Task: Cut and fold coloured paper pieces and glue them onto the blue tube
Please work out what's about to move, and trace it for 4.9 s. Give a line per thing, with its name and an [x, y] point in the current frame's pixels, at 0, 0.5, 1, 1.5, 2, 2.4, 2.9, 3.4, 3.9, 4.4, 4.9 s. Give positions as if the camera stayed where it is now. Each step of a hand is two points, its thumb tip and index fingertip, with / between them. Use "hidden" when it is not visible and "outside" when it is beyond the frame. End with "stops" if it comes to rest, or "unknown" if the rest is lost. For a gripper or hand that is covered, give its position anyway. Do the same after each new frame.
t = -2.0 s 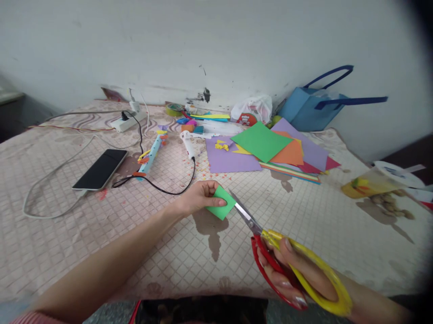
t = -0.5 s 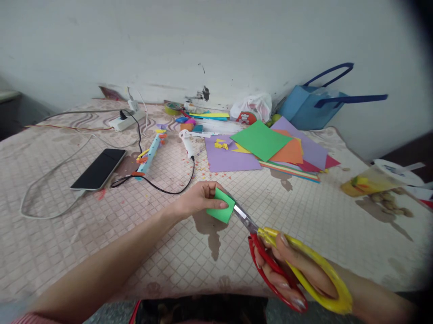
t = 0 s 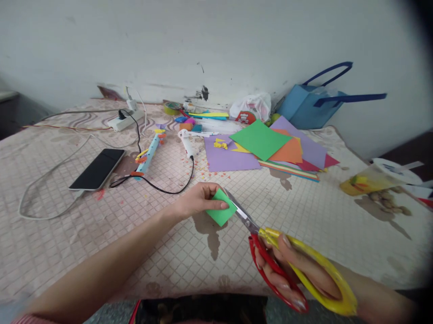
scissors with red and yellow handles: [273, 248] [272, 248] [273, 250] [271, 249] [271, 249] [271, 248] [276, 189] [291, 190] stops
small folded green paper piece: [223, 208] [223, 209] [223, 209] [223, 211] [223, 211] [223, 211] [223, 209] [216, 179] [216, 179] [220, 191] [220, 181]
green paper strip: hidden hidden hidden hidden hidden hidden hidden [221, 201] [243, 154] [226, 156] [226, 156]
left hand: [229, 207]/[225, 204] [229, 210]/[226, 205] [228, 211]/[226, 206] [229, 214]/[228, 210] [228, 215]/[227, 211] [229, 216]/[228, 211] [227, 210]/[225, 205] [219, 184]/[217, 181] [216, 182]/[218, 181] [214, 187]/[225, 188] [220, 182]/[217, 188]
right hand: [275, 235]/[260, 267] [273, 238]/[260, 267] [270, 242]/[262, 267] [267, 240]/[259, 266] [269, 242]/[260, 262] [268, 245]/[262, 264] [272, 200]/[279, 194] [266, 199]/[258, 187] [247, 156]/[241, 154] [227, 176]/[223, 185] [227, 183]/[228, 183]

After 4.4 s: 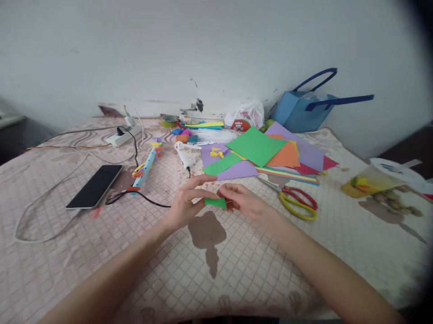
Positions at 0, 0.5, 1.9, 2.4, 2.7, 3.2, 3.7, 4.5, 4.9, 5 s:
small folded green paper piece: [216, 202] [216, 192] [219, 197] [216, 199] [216, 200] [216, 202] stops
left hand: [209, 199]/[220, 199] [216, 193]/[214, 199] [214, 196]/[211, 203] [217, 200]/[213, 202] [217, 199]/[213, 202] [216, 199]/[213, 202] [219, 199]/[215, 206] [220, 205]/[215, 209] stops
right hand: [222, 187]/[219, 196] [223, 193]/[225, 194] [221, 196]/[225, 198] [219, 199]/[223, 201] [220, 200]/[221, 199] [221, 197]/[219, 198] [219, 197]/[220, 204] [217, 200]/[221, 206] stops

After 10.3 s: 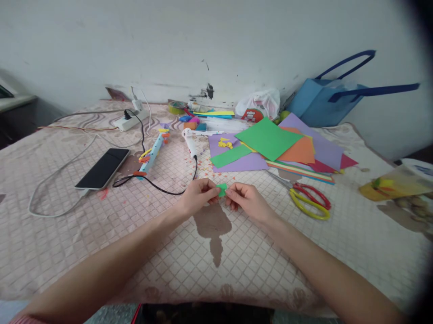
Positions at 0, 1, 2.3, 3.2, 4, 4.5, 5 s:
scissors with red and yellow handles: [300, 194] [300, 194] [300, 194] [300, 194] [296, 191] [256, 235] [256, 237]
small folded green paper piece: [222, 190] [222, 191] [220, 190] [218, 187] [220, 183] [216, 179] [216, 178]
left hand: [222, 190]/[216, 194] [223, 191]/[215, 196] [217, 180]/[213, 185] [222, 186]/[215, 191] [217, 185]/[218, 186] [212, 180]/[215, 181] [212, 180]/[214, 180]
right hand: [225, 190]/[228, 200] [225, 191]/[230, 199] [224, 192]/[229, 200] [259, 177]/[261, 178] [297, 200]/[289, 194] [268, 223]/[239, 254] [267, 223]/[237, 258]

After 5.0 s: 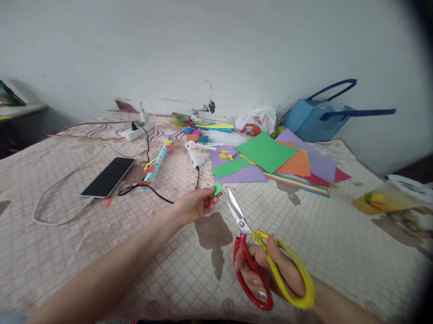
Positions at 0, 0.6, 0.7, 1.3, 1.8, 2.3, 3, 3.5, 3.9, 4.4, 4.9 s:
small folded green paper piece: [218, 189] [219, 190] [219, 190] [219, 190] [219, 190] [219, 189] [219, 190] [223, 195] [223, 194] [223, 195] [226, 198]
left hand: [214, 190]/[216, 191] [215, 191]/[217, 192] [215, 191]/[217, 191] [215, 191]/[217, 192] [215, 191]/[217, 192] [215, 191]/[217, 192] [216, 191]/[217, 193] [222, 195]/[218, 199] [221, 197]/[219, 200] [222, 196]/[218, 200] [227, 199]/[221, 204]
right hand: [267, 234]/[239, 269] [266, 233]/[239, 269] [267, 233]/[240, 272] [267, 234]/[240, 271] [268, 234]/[240, 269] [267, 234]/[241, 269] [268, 234]/[240, 270] [265, 233]/[244, 269] [266, 232]/[247, 267] stops

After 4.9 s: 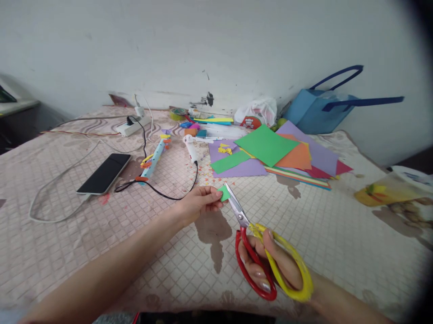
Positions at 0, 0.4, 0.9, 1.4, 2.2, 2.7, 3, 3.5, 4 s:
scissors with red and yellow handles: [258, 240] [258, 239] [270, 220] [275, 203] [281, 182] stops
left hand: [225, 194]/[219, 199] [225, 194]/[219, 199] [223, 194]/[217, 197] [222, 191]/[214, 195] [222, 192]/[215, 194] [217, 184]/[214, 195] [225, 197]/[220, 190] [223, 200]/[223, 197] [226, 198]/[223, 197]
right hand: [263, 229]/[247, 261] [264, 229]/[248, 260] [270, 211]/[261, 231] unknown

